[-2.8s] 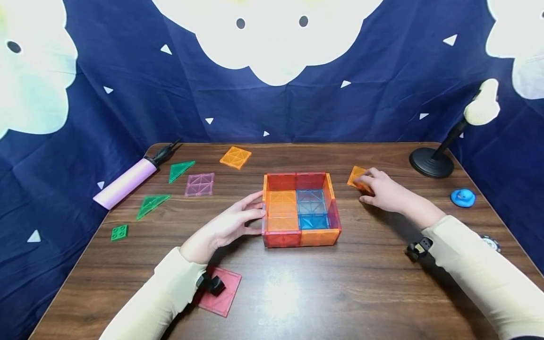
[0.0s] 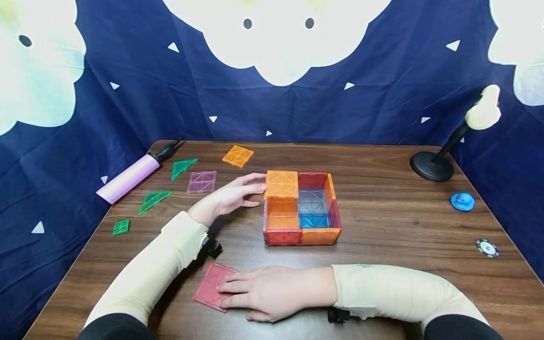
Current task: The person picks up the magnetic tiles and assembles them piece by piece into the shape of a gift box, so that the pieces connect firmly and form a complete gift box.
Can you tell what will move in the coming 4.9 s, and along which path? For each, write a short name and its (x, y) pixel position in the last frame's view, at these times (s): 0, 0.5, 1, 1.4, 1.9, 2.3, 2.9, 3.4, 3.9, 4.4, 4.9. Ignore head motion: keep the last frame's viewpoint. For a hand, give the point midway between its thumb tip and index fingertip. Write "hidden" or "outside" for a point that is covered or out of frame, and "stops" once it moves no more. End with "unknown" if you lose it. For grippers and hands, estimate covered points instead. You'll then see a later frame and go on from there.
red square magnetic tile: (218, 287) (260, 282) (265, 279) (271, 285) (303, 230) (320, 189) (315, 185) stops
purple square magnetic tile: (202, 182) (202, 182) (202, 182) (202, 182) (202, 182) (202, 182) (202, 182) (202, 182) (216, 189) (220, 192) (252, 188)
left hand: (258, 181) (261, 182) (264, 182) (264, 182) (264, 183) (264, 183) (265, 182) (230, 174) (207, 192) (216, 192) (252, 191)
right hand: (226, 312) (267, 305) (262, 291) (269, 292) (302, 237) (317, 197) (312, 190) (315, 184) stops

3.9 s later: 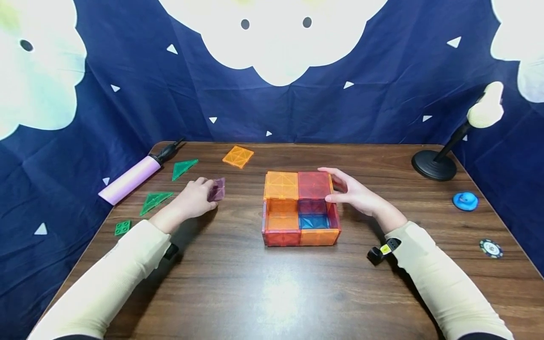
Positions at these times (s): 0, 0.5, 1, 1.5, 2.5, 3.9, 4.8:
purple square magnetic tile: (215, 190) (219, 193) (249, 189) (284, 213) (286, 209) stops
orange square magnetic tile: (238, 157) (238, 157) (238, 157) (238, 157) (240, 156) (258, 157) (320, 213)
left hand: (207, 193) (216, 193) (251, 192) (284, 219) (235, 160) (251, 160) (315, 219)

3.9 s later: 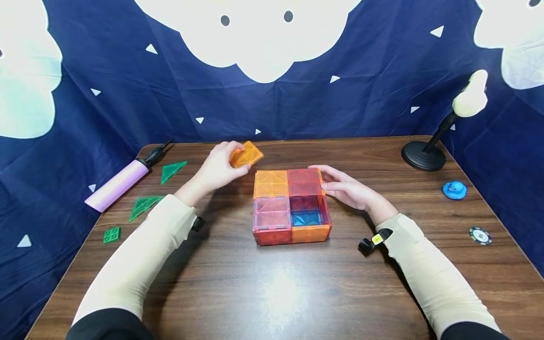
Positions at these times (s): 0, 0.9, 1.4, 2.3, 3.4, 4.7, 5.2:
orange square magnetic tile: (271, 183) (271, 183) (271, 183) (266, 191) (281, 211) stops
red square magnetic tile: (305, 182) (305, 182) (305, 182) (293, 175) (279, 182) stops
purple square magnetic tile: (272, 212) (272, 212) (272, 212) (279, 216) (315, 211) stops
orange square magnetic tile: (246, 156) (311, 210) (309, 210) (314, 198) (312, 181) stops
green triangular magnetic tile: (143, 205) (143, 205) (143, 205) (143, 205) (143, 205) (209, 202) (220, 202)
left hand: (239, 159) (304, 217) (268, 176) (242, 190) (257, 205) (205, 211) (211, 200)
right hand: (308, 177) (309, 175) (312, 177) (322, 196) (317, 185) stops

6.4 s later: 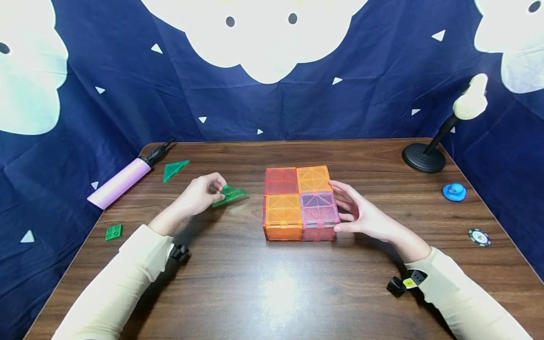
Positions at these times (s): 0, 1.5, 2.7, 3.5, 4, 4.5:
green triangular magnetic tile: (229, 195) (288, 191) stops
teal-green triangular magnetic tile: (173, 168) (173, 168) (207, 175) (227, 192) (243, 202) (245, 198)
left hand: (217, 192) (232, 162) (196, 176) (214, 191) (229, 199) (228, 196)

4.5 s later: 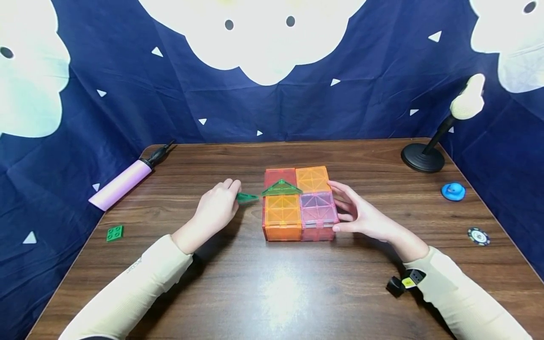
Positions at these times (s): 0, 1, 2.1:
teal-green triangular magnetic tile: (244, 198) (314, 169) (315, 186)
left hand: (227, 196) (300, 167) (302, 181)

